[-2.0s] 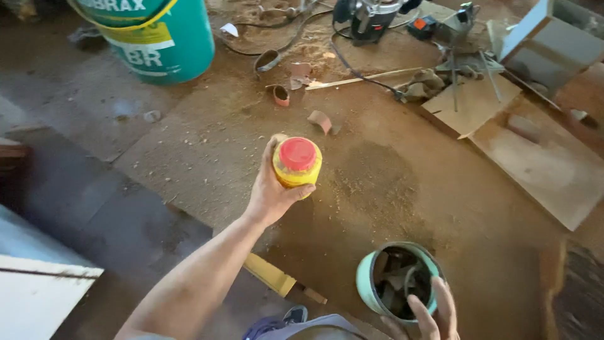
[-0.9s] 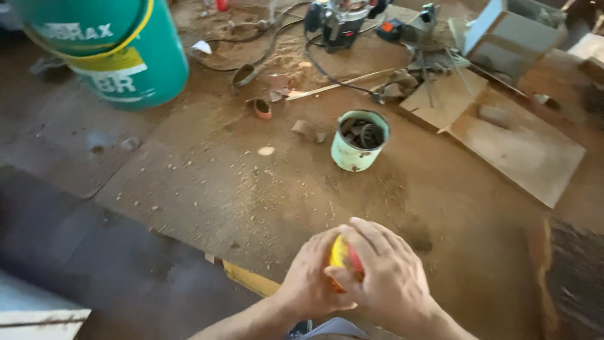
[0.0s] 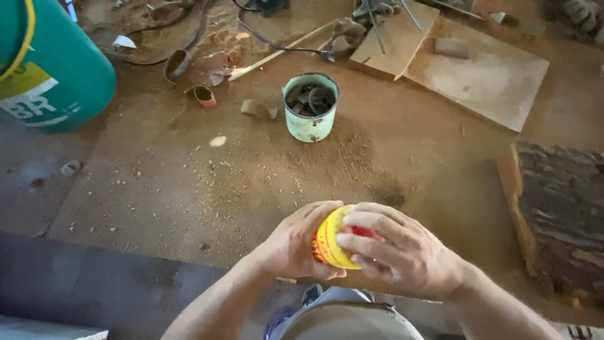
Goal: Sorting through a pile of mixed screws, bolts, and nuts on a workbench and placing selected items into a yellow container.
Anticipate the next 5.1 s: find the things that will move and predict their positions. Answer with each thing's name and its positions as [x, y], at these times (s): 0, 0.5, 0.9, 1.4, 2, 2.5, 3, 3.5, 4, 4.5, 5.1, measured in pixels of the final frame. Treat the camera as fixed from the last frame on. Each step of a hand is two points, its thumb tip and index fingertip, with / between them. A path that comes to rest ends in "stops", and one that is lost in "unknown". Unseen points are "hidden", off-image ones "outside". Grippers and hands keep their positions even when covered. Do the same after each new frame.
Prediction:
yellow plastic jar: [334, 238] [361, 241] [375, 247] [386, 247] [349, 252] [339, 249] [391, 215] [399, 211] [445, 196] [441, 185] [381, 186]
red jar lid: [364, 233] [389, 240] [402, 250] [413, 255] [444, 261] [444, 260] [437, 259] [436, 259] [425, 248] stops
pile of mixed screws, bolts and nuts: hidden hidden hidden hidden [326, 269] [323, 273] hidden hidden hidden [386, 208] [370, 211]
left hand: [341, 274]/[340, 208] [360, 275]/[363, 209] [370, 282]/[384, 218] [376, 281]/[391, 215] [355, 283]/[343, 221] [336, 269]/[323, 218] [386, 248]/[386, 196] [390, 241]/[379, 187] [437, 221]/[464, 173] [439, 197]/[436, 149] [377, 195]/[366, 150]
right hand: [354, 257]/[340, 240] [379, 258]/[383, 214] [408, 269]/[406, 261] [416, 280]/[418, 239] [431, 270]/[456, 252] [430, 268]/[456, 252] [433, 264]/[449, 244] [445, 263]/[457, 244] [443, 264]/[445, 245] [445, 263]/[451, 248] [437, 262]/[442, 246]

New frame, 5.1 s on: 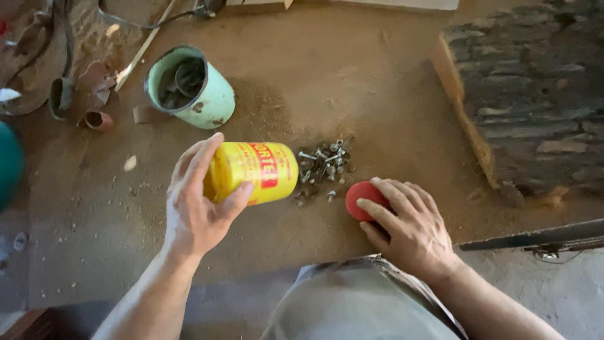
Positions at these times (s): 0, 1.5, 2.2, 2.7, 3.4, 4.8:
yellow plastic jar: [252, 173] [203, 201] [172, 209] [160, 209] [194, 188] [169, 199]
left hand: [248, 187]/[218, 138] [195, 214]/[165, 175] [152, 224]/[123, 189] [144, 223]/[110, 190] [189, 206]/[156, 157] [150, 213]/[119, 171]

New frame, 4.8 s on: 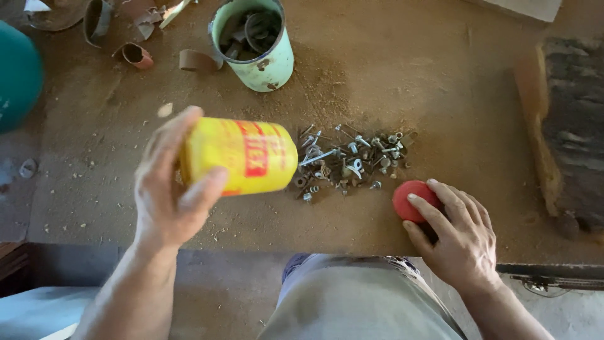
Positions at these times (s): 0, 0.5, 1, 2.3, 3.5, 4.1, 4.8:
yellow plastic jar: [240, 157] [247, 166] [282, 167] [207, 185] [187, 251] [362, 270] [361, 256]
left hand: [220, 168]/[192, 114] [225, 177]/[201, 123] [290, 188]/[278, 123] [145, 183]/[178, 145] [114, 225]/[176, 175] [293, 255]/[319, 219] [348, 295]/[343, 213]
right hand: [410, 219]/[415, 199] [409, 221]/[413, 200] [410, 220]/[416, 201] [410, 222]/[414, 201] [412, 225]/[415, 204] [390, 257]/[389, 219] [383, 263]/[387, 234]

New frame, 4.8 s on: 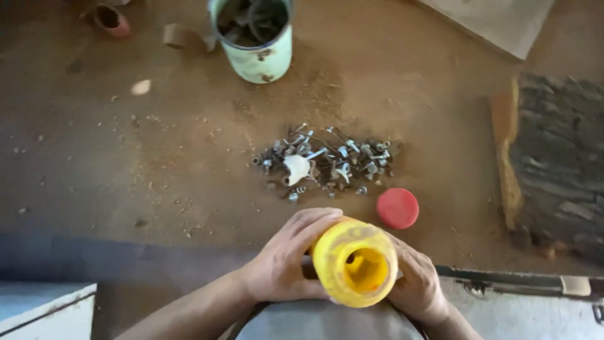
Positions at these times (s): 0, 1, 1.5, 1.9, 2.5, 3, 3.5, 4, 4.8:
yellow plastic jar: [354, 262] [356, 246] stops
thin silver screw: hidden hidden hidden [395, 239] [390, 215] [386, 228] [377, 235] [367, 244] [391, 323]
white plastic fragment: [296, 168] [293, 121] [293, 132] stops
left hand: [340, 300]/[340, 217] [358, 148]/[367, 137] [357, 165]/[362, 163] [380, 228]/[386, 225] [377, 209]/[391, 190] [372, 217]/[382, 204] [363, 231]/[369, 213] [351, 237]/[354, 222] [384, 338]/[387, 331]
right hand: [367, 268]/[374, 240] [383, 265]/[385, 257] [388, 263]/[387, 258] [388, 260]/[387, 255] [389, 260]/[387, 256] [387, 259]/[386, 253] [387, 259]/[385, 254] [390, 261]/[385, 254] [381, 324]/[377, 300]

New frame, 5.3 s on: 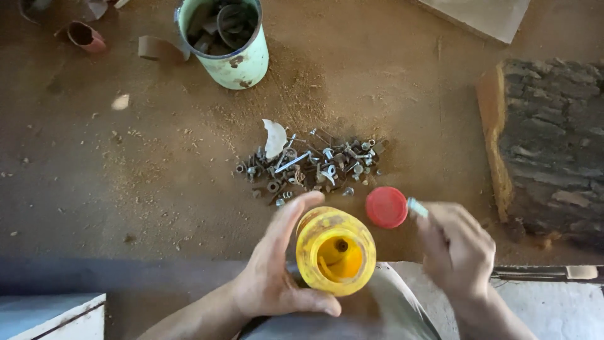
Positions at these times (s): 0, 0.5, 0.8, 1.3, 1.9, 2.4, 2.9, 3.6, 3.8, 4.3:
yellow plastic jar: [335, 250] [325, 249] [288, 245] stops
thin silver screw: [417, 207] [413, 161] hidden hidden hidden hidden hidden hidden hidden [410, 168]
short silver bolt: hidden hidden hidden [355, 156] [387, 166] [388, 168] [388, 169] [385, 168] [380, 166] [405, 105]
left hand: [331, 315]/[306, 199] [319, 287]/[307, 199] [301, 286]/[262, 199] [296, 286]/[263, 200] [303, 286]/[270, 199] [303, 288]/[271, 200] [300, 285]/[270, 198] [298, 284]/[267, 199] stops
right hand: [424, 215]/[417, 216] [422, 167]/[419, 161] [392, 162]/[392, 148] [361, 151]/[360, 150] [395, 160]/[384, 165] [395, 161]/[386, 164] [394, 162]/[386, 164] [387, 164]/[381, 163] [382, 157]/[379, 161] [405, 106]/[407, 110]

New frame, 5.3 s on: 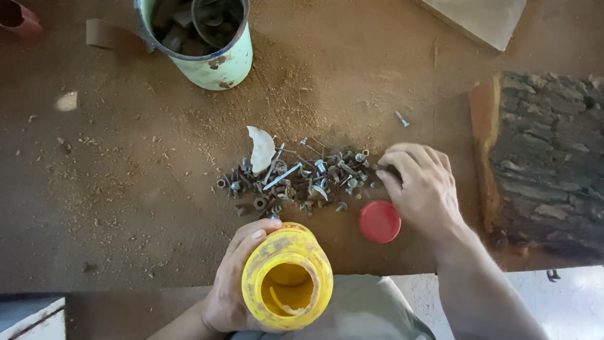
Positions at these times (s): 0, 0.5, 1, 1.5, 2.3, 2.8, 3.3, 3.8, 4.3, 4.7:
yellow plastic jar: [288, 276] [291, 276] [289, 281] [285, 278] [285, 283] [291, 295] [278, 294] [279, 290] [289, 306] [349, 304]
long silver bolt: [282, 176] [282, 176] [282, 176] [282, 176] [282, 176] [282, 176] [282, 188] [380, 291] hidden hidden
small dark metal piece: [379, 167] [381, 195] [347, 218] stops
left hand: [296, 320]/[260, 233] [296, 322]/[265, 234] [295, 323]/[262, 240] [290, 318]/[258, 239] [285, 325]/[259, 245] [290, 339]/[268, 258] outside/[259, 258] [279, 334]/[261, 252] outside/[268, 265] outside/[313, 283]
right hand: [381, 172]/[383, 167] [381, 199]/[383, 191] [350, 187]/[352, 163] [352, 191]/[349, 172] [349, 209]/[354, 207] [318, 201]/[311, 186] [284, 185]/[283, 184] [354, 292]/[345, 285] outside/[327, 285] [395, 256]/[349, 243]

